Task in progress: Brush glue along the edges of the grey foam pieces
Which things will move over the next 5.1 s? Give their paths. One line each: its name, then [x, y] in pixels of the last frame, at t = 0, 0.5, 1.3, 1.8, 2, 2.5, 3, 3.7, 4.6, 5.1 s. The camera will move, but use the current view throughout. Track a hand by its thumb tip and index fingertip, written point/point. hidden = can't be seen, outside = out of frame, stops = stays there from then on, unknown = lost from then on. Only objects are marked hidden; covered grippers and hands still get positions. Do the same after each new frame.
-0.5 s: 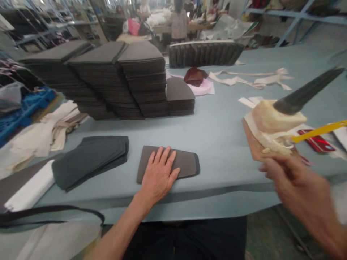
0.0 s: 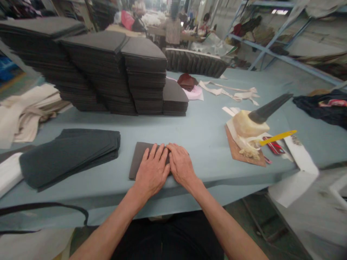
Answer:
small bundle of grey foam and brown leather pieces: [156, 161] [156, 161] [156, 161] [160, 160] [159, 161] [162, 171] [166, 187] [174, 146] [169, 147] [166, 154]
left hand: [168, 164]/[167, 149] [165, 162]/[163, 147] [156, 159]/[152, 145] [161, 150]/[157, 142] [161, 149]/[157, 143] [163, 157]/[159, 151] [167, 171]/[163, 163] [157, 154]/[156, 147] [157, 154]/[156, 153] [158, 156]/[158, 154]
right hand: [171, 154]/[165, 147] [170, 154]/[167, 147] [186, 148]/[180, 142] [202, 160]/[197, 159] [188, 191]/[186, 197] [160, 206]/[163, 192] [179, 189]/[172, 189] [184, 154]/[182, 154] [181, 160]/[182, 151] [182, 165]/[180, 160]

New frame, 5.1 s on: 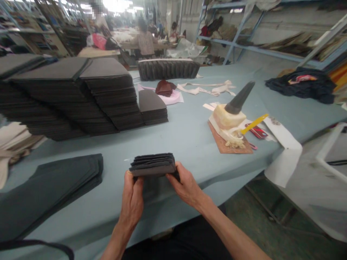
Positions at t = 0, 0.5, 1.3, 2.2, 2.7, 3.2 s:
small bundle of grey foam and brown leather pieces: [153, 167] [147, 190] [143, 178] [159, 181] [167, 183] [166, 178]
left hand: [140, 173]/[143, 170] [145, 175]/[141, 170] [143, 166]/[143, 165] [138, 184]/[127, 173] [146, 188]/[134, 187] [144, 177]/[132, 170]
right hand: [169, 175]/[166, 170] [174, 175]/[167, 171] [174, 166]/[169, 164] [178, 175]/[173, 168] [181, 173]/[178, 167] [179, 176]/[176, 171]

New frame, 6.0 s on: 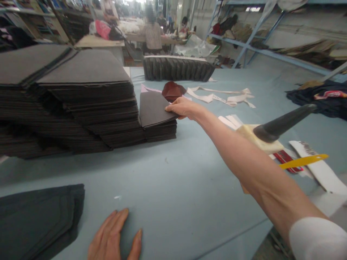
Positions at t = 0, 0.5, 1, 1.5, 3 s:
right hand: [165, 110]/[169, 112] [166, 111]/[172, 117] [166, 112]/[171, 115] [180, 132]/[182, 129] [192, 208]/[190, 201]

